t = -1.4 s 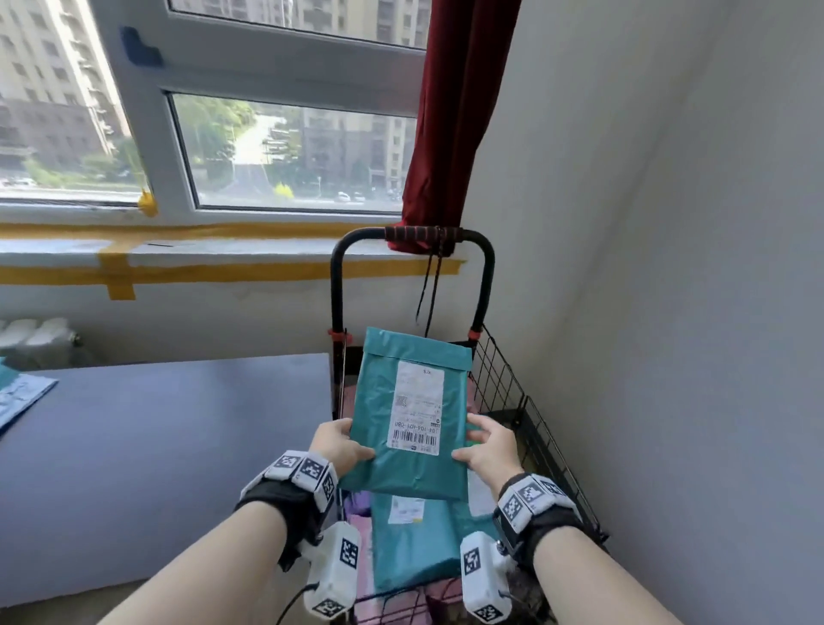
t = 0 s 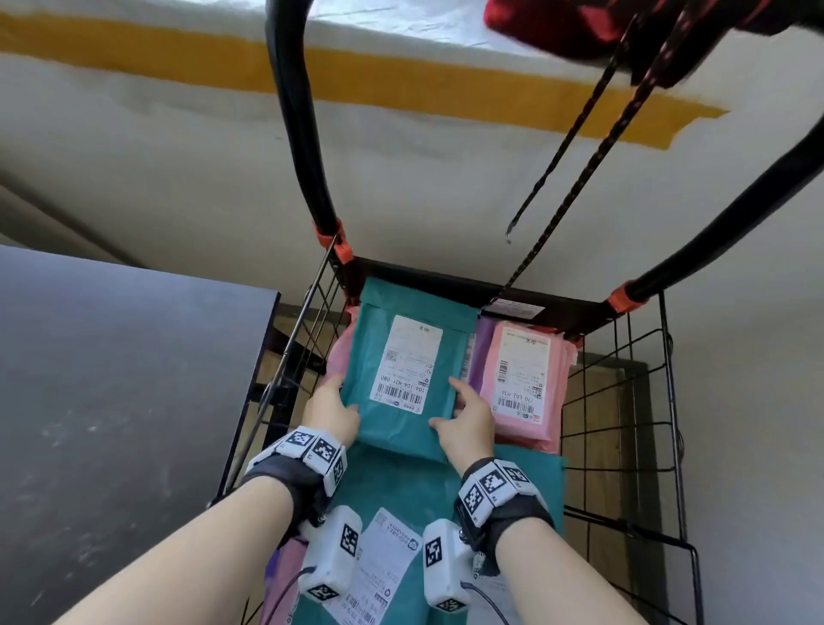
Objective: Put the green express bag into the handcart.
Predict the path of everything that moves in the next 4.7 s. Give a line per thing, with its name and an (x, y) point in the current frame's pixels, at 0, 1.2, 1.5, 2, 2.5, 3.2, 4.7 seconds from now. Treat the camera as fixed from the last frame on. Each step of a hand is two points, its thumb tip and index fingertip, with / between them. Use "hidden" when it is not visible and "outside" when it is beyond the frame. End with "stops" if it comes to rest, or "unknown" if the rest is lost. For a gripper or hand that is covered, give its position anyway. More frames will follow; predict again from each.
small green express bag: (407, 370) (395, 415) stops
left hand: (353, 409)/(350, 382) outside outside unknown
right hand: (433, 423)/(449, 377) outside outside outside outside outside unknown

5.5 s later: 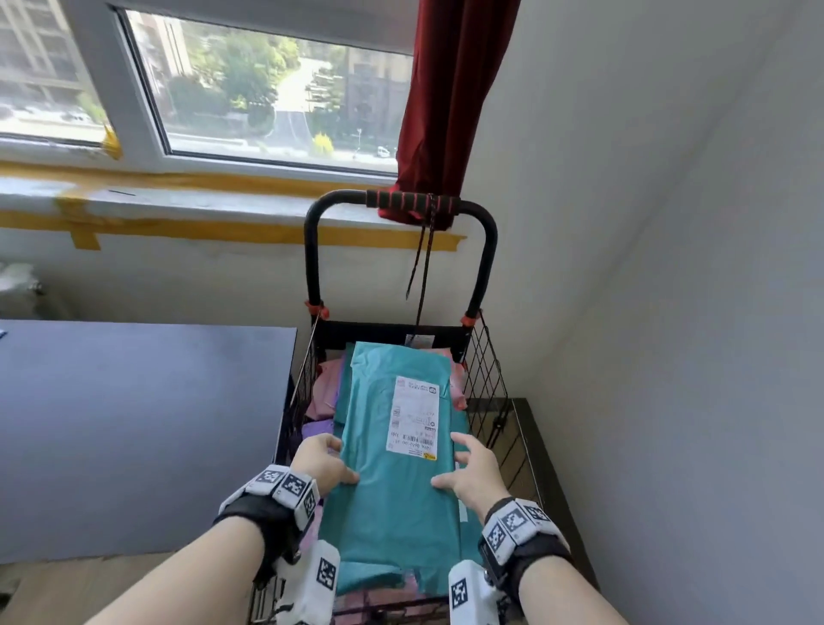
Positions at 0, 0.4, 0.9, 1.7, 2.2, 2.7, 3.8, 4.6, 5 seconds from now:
long green express bag: (397, 454) (375, 412) (353, 401) stops
left hand: (360, 480)/(342, 451) (345, 431)/(332, 417) (328, 421)/(314, 405) (338, 444)/(338, 440) (201, 539)/(207, 524) outside outside outside outside
right hand: (432, 482)/(450, 436) (399, 434)/(414, 406) (378, 424)/(385, 405) (397, 429)/(397, 426) (328, 489)/(332, 482) outside/(1, 516) outside outside outside

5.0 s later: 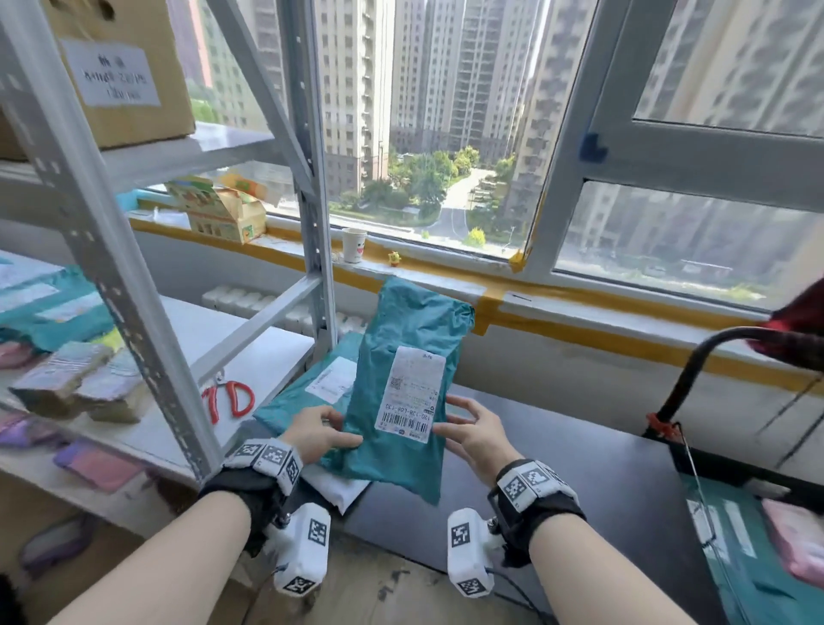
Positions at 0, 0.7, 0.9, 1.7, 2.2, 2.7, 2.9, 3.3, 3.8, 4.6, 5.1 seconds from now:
wrinkled green express bag: (408, 387) (674, 486) (815, 528) outside outside outside outside outside stops
left hand: (360, 444)/(347, 431) (586, 551)/(574, 519) (719, 593)/(691, 527) outside outside/(808, 575) (807, 600)/(806, 589) (799, 600)/(780, 588) outside outside (417, 549)/(415, 543) (295, 449)/(298, 444)
right hand: (431, 430)/(439, 402) (718, 577)/(731, 539) outside outside outside outside outside outside outside (545, 528)/(532, 503) (395, 439)/(397, 429)

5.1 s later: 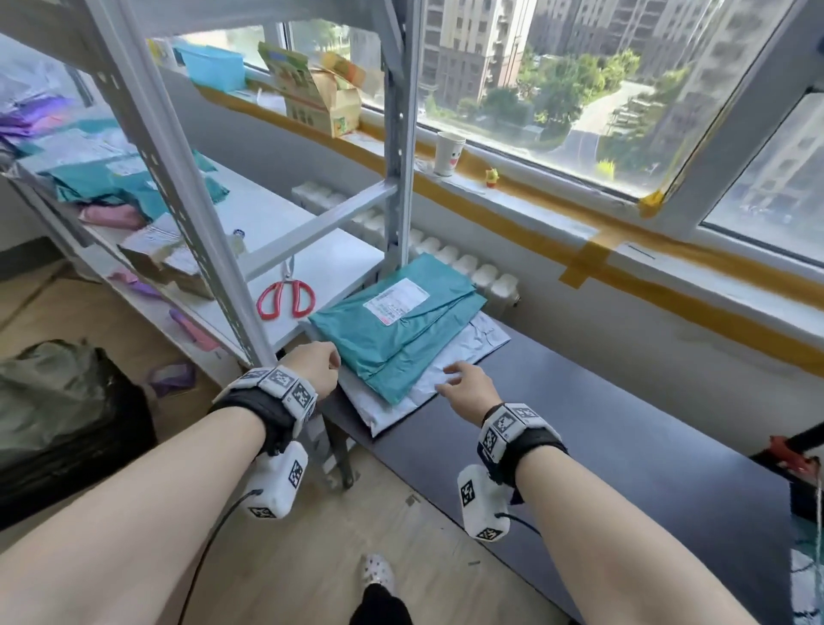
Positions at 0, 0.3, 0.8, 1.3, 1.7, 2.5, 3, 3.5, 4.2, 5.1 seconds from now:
green express bag with red-marked label: (389, 309) (389, 309) (389, 308) (409, 335) (419, 339) (515, 386) outside outside outside outside
left hand: (332, 366)/(338, 362) (344, 336)/(347, 333) (350, 317)/(357, 318) (371, 309)/(379, 305) (394, 319)/(390, 312) (473, 349)/(511, 337) (724, 551)/(787, 556) outside outside outside
right hand: (438, 383)/(444, 372) (418, 342)/(438, 330) (408, 327)/(432, 324) (436, 343)/(450, 328) (453, 355)/(462, 335) (547, 447)/(583, 420) outside outside outside outside

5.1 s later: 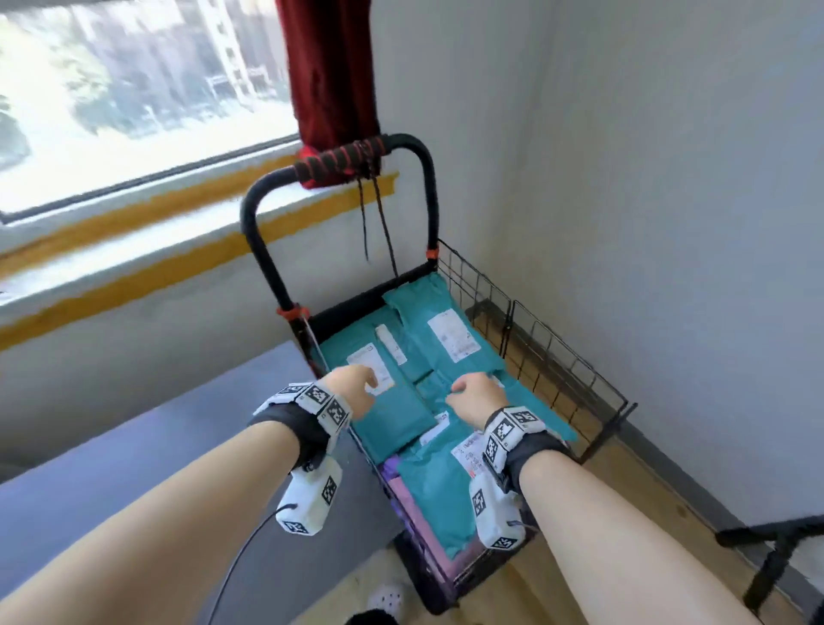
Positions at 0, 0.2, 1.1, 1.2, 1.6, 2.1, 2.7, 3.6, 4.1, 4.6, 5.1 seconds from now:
green express bag with yellow-marked label: outside outside outside outside outside outside outside (435, 408) (421, 368) (398, 377) (393, 379)
left hand: (368, 390)/(373, 379) (266, 435)/(274, 417) outside outside outside outside outside (408, 450)/(395, 440) (406, 394)/(393, 388) (384, 405)/(371, 403) (397, 409)/(392, 401)
right hand: (453, 396)/(458, 393) (377, 411)/(382, 408) outside outside outside outside outside (489, 435)/(481, 375) (464, 373)/(454, 351) (434, 381)/(424, 363) (445, 379)/(436, 374)

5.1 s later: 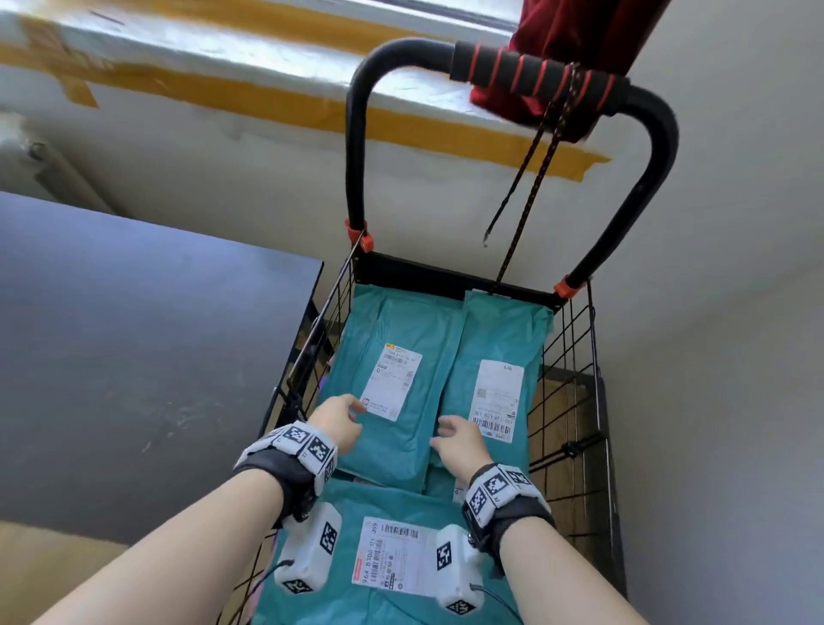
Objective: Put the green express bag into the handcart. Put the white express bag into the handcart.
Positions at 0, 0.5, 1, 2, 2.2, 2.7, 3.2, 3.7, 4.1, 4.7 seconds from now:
left hand: (353, 422)/(361, 408) (155, 498)/(200, 478) outside outside outside outside outside outside outside outside
right hand: (433, 441)/(434, 424) (311, 500)/(320, 475) outside outside outside outside outside outside outside outside

